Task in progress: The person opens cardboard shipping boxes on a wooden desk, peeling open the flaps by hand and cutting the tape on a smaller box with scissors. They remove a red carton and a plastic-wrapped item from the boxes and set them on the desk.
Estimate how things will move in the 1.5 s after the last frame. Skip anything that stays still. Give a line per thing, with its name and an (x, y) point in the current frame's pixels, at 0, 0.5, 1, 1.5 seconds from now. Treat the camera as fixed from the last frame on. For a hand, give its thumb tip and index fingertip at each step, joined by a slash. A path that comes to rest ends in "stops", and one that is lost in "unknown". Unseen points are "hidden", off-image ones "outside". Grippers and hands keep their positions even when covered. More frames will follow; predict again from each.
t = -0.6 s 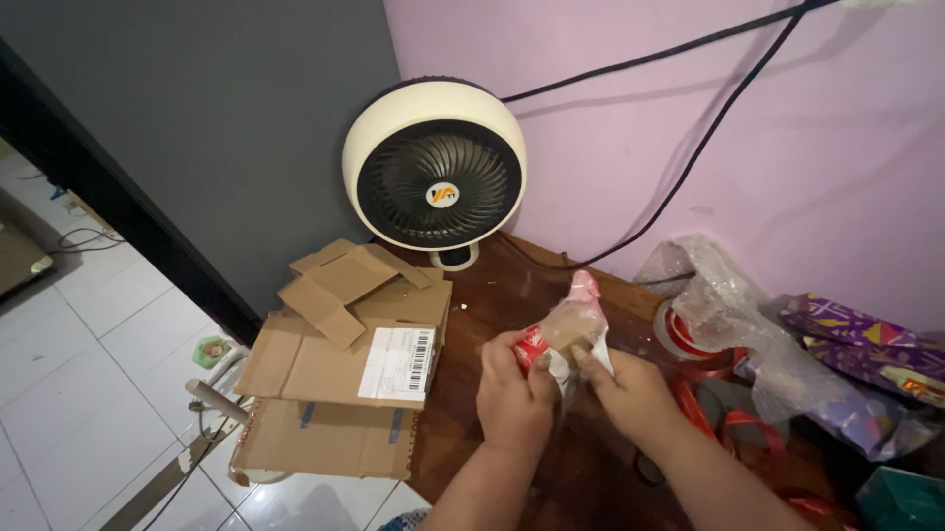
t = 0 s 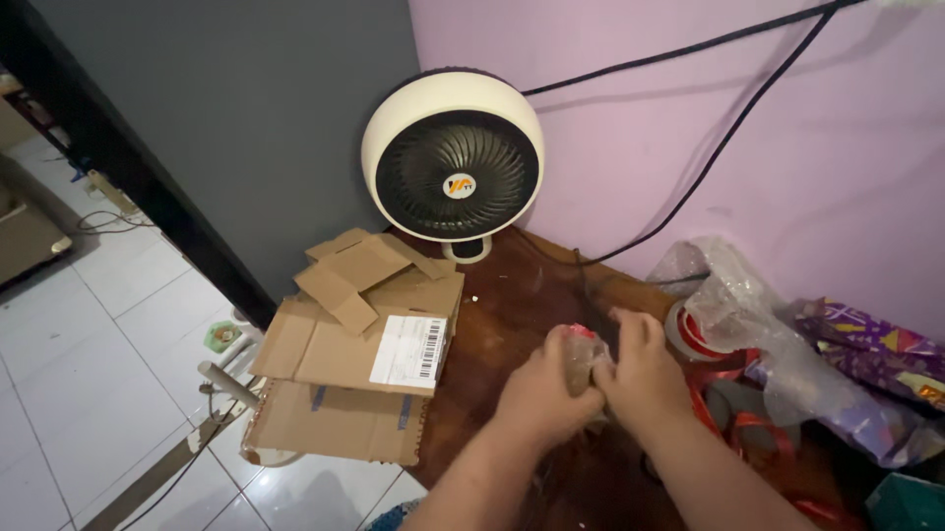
small cardboard box with white label and red plastic wrapping: (580, 369) (550, 407) (555, 378) (584, 371)
left hand: (597, 387)/(561, 322) (526, 425)/(546, 357) (566, 365)/(532, 335) (558, 292)/(570, 307)
right hand: (603, 360)/(612, 326) (592, 374)/(572, 374) (576, 332)/(566, 341) (616, 316)/(604, 317)

